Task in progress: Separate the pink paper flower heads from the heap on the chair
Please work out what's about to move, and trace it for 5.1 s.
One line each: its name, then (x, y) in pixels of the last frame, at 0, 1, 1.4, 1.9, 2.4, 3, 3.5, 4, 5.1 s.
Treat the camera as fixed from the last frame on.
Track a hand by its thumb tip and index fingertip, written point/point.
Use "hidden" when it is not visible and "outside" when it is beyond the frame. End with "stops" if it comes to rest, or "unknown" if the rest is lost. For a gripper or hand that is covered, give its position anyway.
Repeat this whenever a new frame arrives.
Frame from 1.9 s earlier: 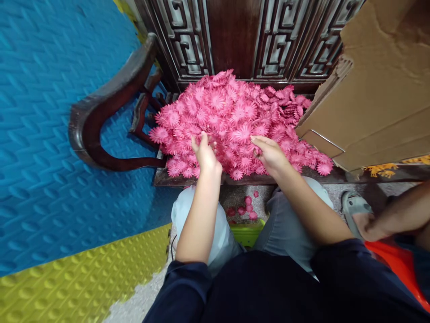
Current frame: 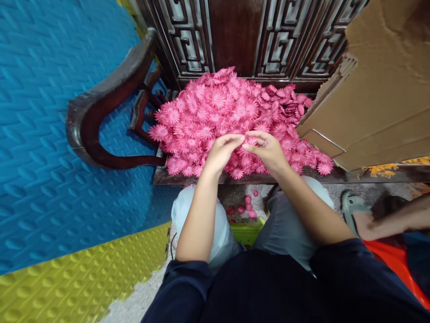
stack of pink paper flower heads: hidden hidden hidden hidden (278, 92) (244, 129) (252, 139) (256, 137) (250, 140)
left hand: (244, 138)/(246, 138) (245, 140)/(243, 142) (204, 127)/(197, 120) (213, 135)/(209, 126) (225, 134)/(223, 128) (240, 133)/(235, 122) (252, 146)/(253, 139) (255, 137)/(255, 138) (248, 141)/(251, 143)
right hand: (243, 146)/(245, 135) (249, 138)/(249, 138) (250, 135)/(249, 129) (295, 81)/(287, 90) (276, 90)/(275, 94) (260, 132)/(254, 135) (255, 140)/(255, 140) (258, 139)/(260, 134) (252, 142)/(249, 137)

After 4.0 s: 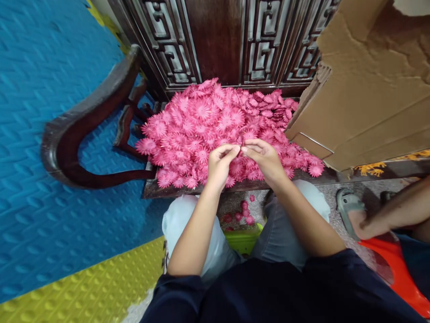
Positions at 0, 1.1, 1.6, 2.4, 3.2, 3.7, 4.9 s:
right hand: (242, 150)/(245, 144) (238, 152)/(235, 147) (236, 152)/(233, 149) (238, 151)/(237, 147) stops

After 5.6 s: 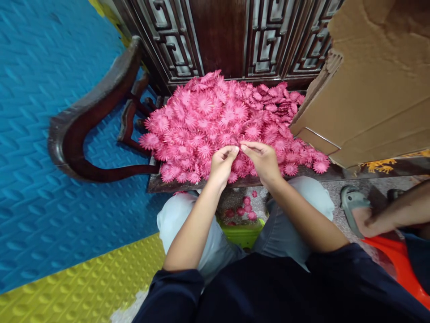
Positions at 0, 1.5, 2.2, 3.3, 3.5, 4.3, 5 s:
stack of pink paper flower heads: (240, 147) (242, 147) (238, 149) (247, 147) (249, 148) (233, 148) (234, 151)
left hand: (240, 147)/(240, 149) (241, 149)/(241, 149) (237, 150)/(235, 150) (238, 143)/(236, 150) (238, 143)/(236, 149) (231, 148)/(231, 150) (226, 146)/(226, 149)
right hand: (241, 148)/(240, 143) (242, 147)/(242, 146) (240, 149)/(239, 148) (248, 142)/(248, 147) (252, 141)/(252, 148) (237, 149)/(239, 150) (237, 152)/(235, 151)

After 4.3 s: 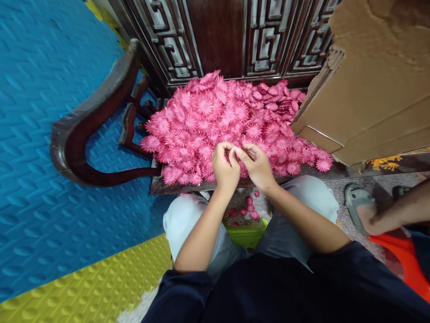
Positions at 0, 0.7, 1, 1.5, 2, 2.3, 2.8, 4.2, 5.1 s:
stack of pink paper flower heads: (235, 149) (235, 151) (236, 151) (243, 151) (243, 148) (242, 148) (242, 148) (248, 149) (244, 148)
left hand: (232, 149)/(233, 151) (227, 147)/(228, 150) (231, 148)/(231, 151) (240, 150)/(239, 152) (245, 155)/(239, 148) (242, 155)/(240, 151) (240, 155)/(238, 150) (246, 153)/(244, 148) (241, 153)/(239, 148)
right hand: (239, 150)/(240, 151) (239, 152)/(237, 151) (237, 154)/(238, 155) (242, 151)/(246, 158) (244, 149)/(245, 154) (244, 150)/(247, 156) (243, 150)/(247, 156) (251, 146)/(250, 156) (246, 148)/(246, 152)

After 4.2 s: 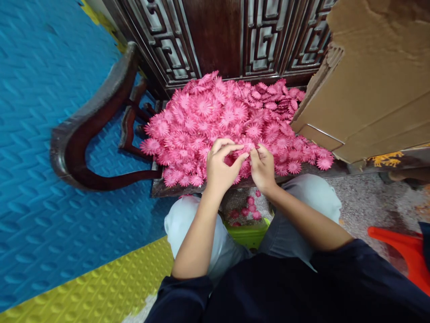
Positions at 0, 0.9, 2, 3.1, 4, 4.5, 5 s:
pink paper flower head: hidden hidden hidden (235, 144) (203, 135) hidden hidden
left hand: (246, 154)/(244, 148) (241, 153)/(239, 149) (233, 153)/(235, 153) (230, 145)/(228, 149) (208, 139)/(202, 135) (242, 152)/(241, 148) (237, 150)/(236, 141)
right hand: (251, 146)/(251, 157) (246, 148)/(246, 152) (243, 152)/(248, 161) (251, 153)/(265, 158) (249, 149)/(255, 155) stops

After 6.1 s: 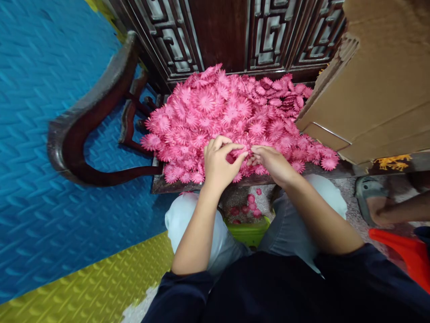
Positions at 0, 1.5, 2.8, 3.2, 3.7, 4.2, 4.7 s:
left hand: (245, 152)/(244, 149) (223, 139)/(226, 145) (230, 141)/(229, 138) (247, 151)/(244, 149) (241, 152)/(241, 153) (241, 149)/(240, 152) (238, 149)/(238, 153)
right hand: (251, 151)/(251, 156) (248, 150)/(251, 159) (250, 149)/(252, 156) (247, 151)/(247, 157) (243, 154)/(244, 161) stops

